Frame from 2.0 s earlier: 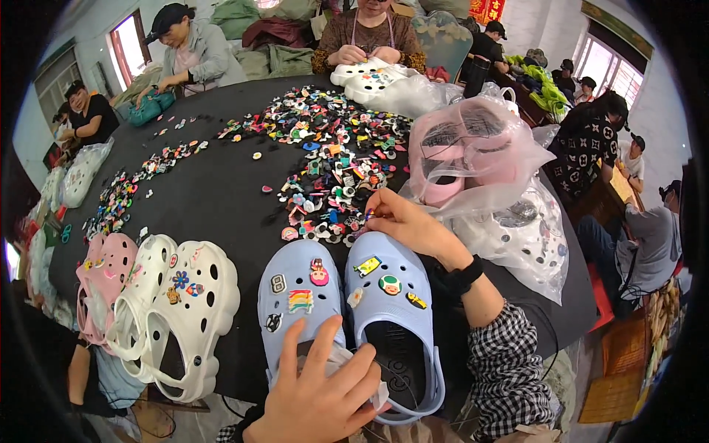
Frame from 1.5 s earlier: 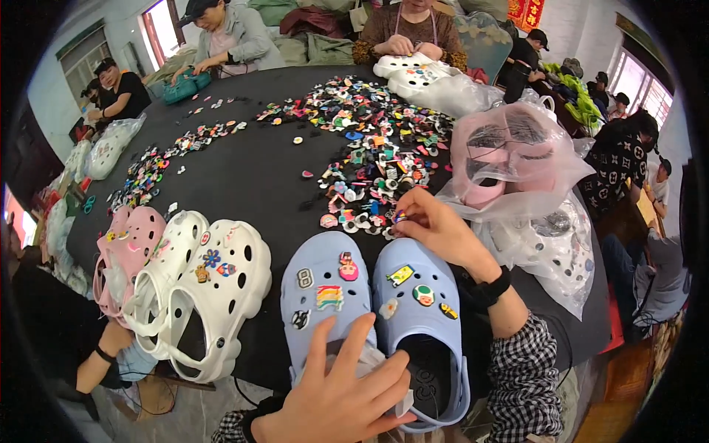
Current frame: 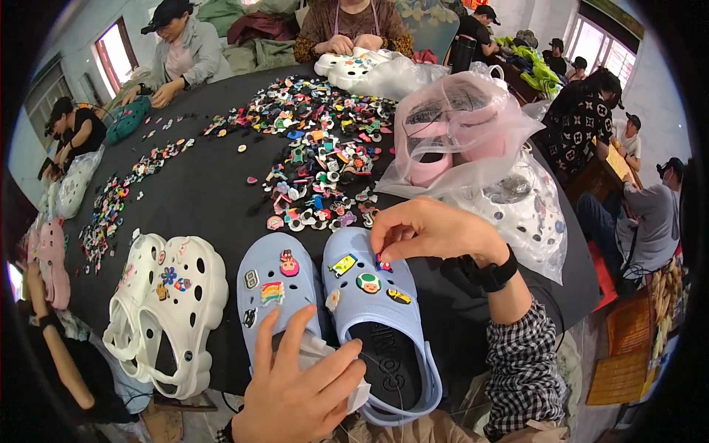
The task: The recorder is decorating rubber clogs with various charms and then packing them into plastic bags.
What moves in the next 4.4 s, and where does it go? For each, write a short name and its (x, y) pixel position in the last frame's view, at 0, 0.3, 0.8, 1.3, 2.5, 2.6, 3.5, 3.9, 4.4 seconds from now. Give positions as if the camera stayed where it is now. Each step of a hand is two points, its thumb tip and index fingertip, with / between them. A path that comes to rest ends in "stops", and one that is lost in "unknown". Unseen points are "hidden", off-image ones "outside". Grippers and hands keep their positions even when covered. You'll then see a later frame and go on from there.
left hand: (346, 392)/(355, 368) (348, 394)/(353, 369) (339, 409)/(334, 337) (355, 329)/(380, 280) (362, 331)/(383, 292) (363, 334)/(385, 293) (364, 371)/(390, 320) (265, 324)/(264, 276) (274, 357)/(270, 288)
right hand: (383, 258)/(376, 252) (383, 265)/(376, 259) (380, 264)/(374, 254) (374, 264)/(345, 213) (377, 266)/(349, 230) (378, 265)/(350, 229) (380, 193)/(368, 186) (388, 178)/(379, 168) (376, 223)/(374, 207)

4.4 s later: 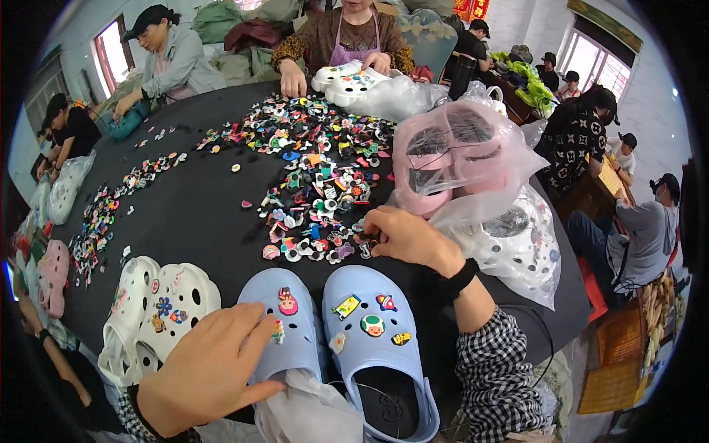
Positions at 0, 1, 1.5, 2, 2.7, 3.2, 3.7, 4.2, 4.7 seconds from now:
orange charm with green top: hidden (360, 227) (329, 262) (275, 302) (276, 310) stops
left hand: (276, 390)/(270, 325) (283, 395)/(267, 329) (288, 389)/(255, 325) (292, 384)/(256, 331) (296, 383)/(258, 333) (295, 380)/(266, 324) (282, 376)/(262, 319) (280, 379)/(259, 323) (277, 375)/(260, 326)
right hand: (373, 251)/(371, 234) (372, 224)/(362, 220) (348, 266)/(332, 259) (290, 295)/(277, 297) (283, 301)/(280, 300) (285, 306)/(284, 301) (275, 294)/(266, 283) (295, 317)/(282, 306) (300, 315)/(283, 307)

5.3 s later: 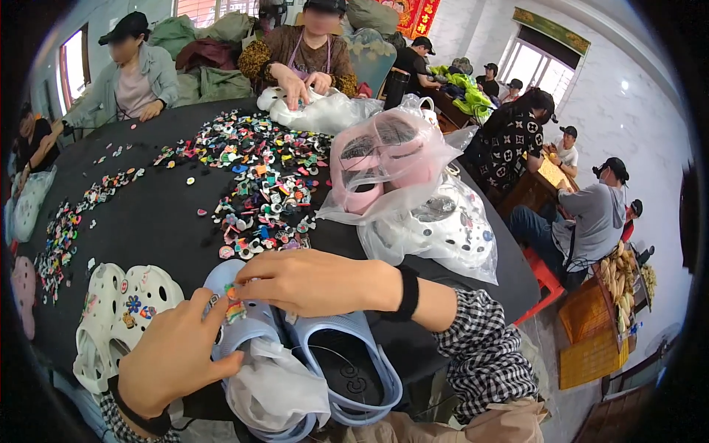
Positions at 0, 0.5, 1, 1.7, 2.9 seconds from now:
left hand: (239, 361)/(220, 309) (242, 357)/(219, 297) (239, 361)/(197, 300) (235, 376)/(190, 321) (186, 388)/(158, 360)
right hand: (274, 309)/(251, 299) (360, 332)/(339, 276) (354, 367)/(350, 281) (360, 350)/(347, 279) (372, 343)/(345, 284)

